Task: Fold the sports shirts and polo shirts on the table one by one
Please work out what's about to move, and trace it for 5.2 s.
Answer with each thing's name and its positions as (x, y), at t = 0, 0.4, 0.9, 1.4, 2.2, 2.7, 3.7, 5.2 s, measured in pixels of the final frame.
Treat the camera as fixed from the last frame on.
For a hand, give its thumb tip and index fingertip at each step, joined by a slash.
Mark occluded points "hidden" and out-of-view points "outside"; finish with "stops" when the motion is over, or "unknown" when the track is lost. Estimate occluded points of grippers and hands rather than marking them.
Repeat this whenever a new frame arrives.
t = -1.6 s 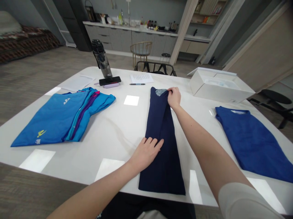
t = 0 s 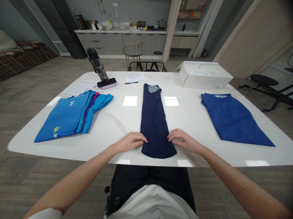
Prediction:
navy blue shirt: (155, 122) (153, 108) (153, 100) (152, 95) (151, 94) (151, 94) (152, 110) (156, 121)
left hand: (144, 141)/(148, 143) (148, 104)/(146, 105) (147, 92)/(146, 91) (147, 86)/(146, 83) (151, 91)/(149, 88) (154, 100)/(153, 95) (144, 122)/(147, 123) unknown
right hand: (171, 141)/(169, 142) (162, 103)/(165, 107) (162, 92)/(162, 93) (160, 87)/(160, 85) (153, 90)/(156, 87) (155, 100)/(155, 96) (162, 122)/(159, 123) (162, 107)/(162, 104)

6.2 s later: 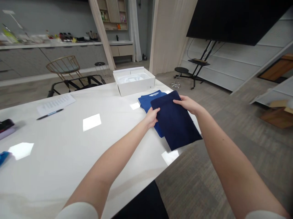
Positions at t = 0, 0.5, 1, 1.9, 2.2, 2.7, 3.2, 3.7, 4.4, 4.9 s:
navy blue shirt: (175, 119) (166, 109) (162, 112) stops
blue Yantai Marathon T-shirt: outside outside outside outside outside outside (66, 142) (83, 137) (74, 143) (71, 145)
left hand: (162, 108)/(160, 105) (152, 103)/(149, 98) (125, 118)/(127, 114) outside outside outside (83, 144)/(82, 135) (73, 129)/(77, 128) (67, 143)/(75, 136) (43, 152)/(52, 144)
right hand: (173, 101)/(172, 99) (165, 96)/(166, 93) (132, 116)/(131, 112) outside outside outside (109, 119)/(111, 120) (110, 129)/(112, 124) (86, 136)/(94, 131) (98, 129)/(101, 124)

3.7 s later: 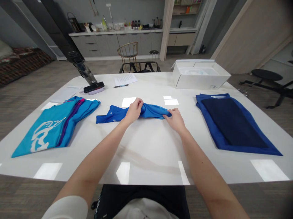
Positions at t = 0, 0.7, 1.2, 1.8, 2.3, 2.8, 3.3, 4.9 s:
blue Yantai Marathon T-shirt: (142, 112) (132, 116) (128, 117) (131, 119) (128, 120) (129, 120) (132, 128) (130, 134)
left hand: (141, 103)/(143, 104) (136, 112)/(140, 109) (123, 111)/(128, 108) (123, 120)/(126, 116) (120, 108)/(125, 105) (119, 121)/(120, 118) (126, 111)/(130, 109) (140, 115)/(147, 102)
right hand: (164, 115)/(166, 112) (157, 113)/(158, 111) (159, 111)/(161, 108) (169, 110)/(169, 112) (163, 122)/(167, 125) (157, 132)/(157, 130) (142, 134)/(142, 131) (143, 99)/(146, 102)

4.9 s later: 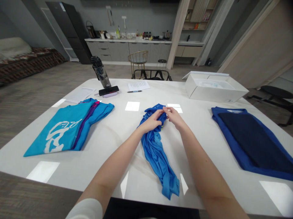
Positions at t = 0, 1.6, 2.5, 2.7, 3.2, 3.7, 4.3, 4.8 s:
blue Yantai Marathon T-shirt: (155, 146) (158, 133) (161, 134) (161, 134) (162, 135) (160, 135) (161, 134) (161, 132)
left hand: (159, 124)/(167, 112) (122, 105)/(121, 107) (129, 113)/(125, 114) (133, 111)/(131, 108) (136, 112)/(127, 110) (145, 109)/(140, 107) (147, 101)/(142, 98) (148, 97)/(143, 94)
right hand: (162, 108)/(163, 111) (181, 112)/(182, 112) (202, 120)/(204, 118) (189, 113)/(189, 108) (189, 114)/(198, 117) (166, 111)/(166, 109) (164, 103)/(166, 100) (163, 99)/(166, 96)

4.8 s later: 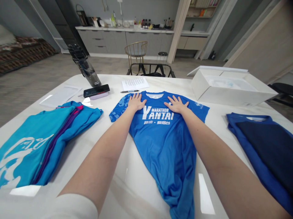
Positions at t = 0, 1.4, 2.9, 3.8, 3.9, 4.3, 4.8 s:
blue Yantai Marathon T-shirt: (163, 143) (164, 152) (168, 162) (166, 165) (166, 163) (168, 168) (166, 175)
left hand: (146, 100)/(140, 94) outside/(169, 206) (162, 209)/(175, 198) (147, 214)/(156, 204) (152, 212)/(159, 205) (136, 205)/(148, 194) outside
right hand: (165, 102)/(168, 97) outside/(176, 204) outside outside outside outside outside

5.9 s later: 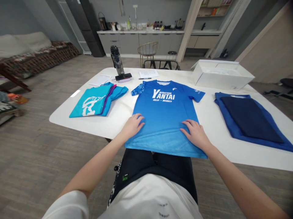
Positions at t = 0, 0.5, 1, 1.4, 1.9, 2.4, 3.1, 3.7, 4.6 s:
blue Yantai Marathon T-shirt: (165, 116) (165, 116) (164, 114) (165, 115) (163, 109) (164, 114) (164, 112) (163, 110) (164, 115)
left hand: (143, 123)/(145, 118) (155, 101)/(153, 96) (141, 89)/(138, 89) (140, 87)/(136, 85) (143, 80)/(140, 80) (135, 84)/(134, 84) (154, 83)/(154, 82) (155, 77)/(154, 78) (159, 86)/(158, 82)
right hand: (182, 128)/(182, 123) (177, 101)/(178, 97) (194, 93)/(194, 96) (189, 91)/(189, 90) (184, 89)/(186, 88) (185, 91)/(187, 88) (176, 83)/(176, 81) (173, 78)/(173, 80) (179, 87)/(184, 84)

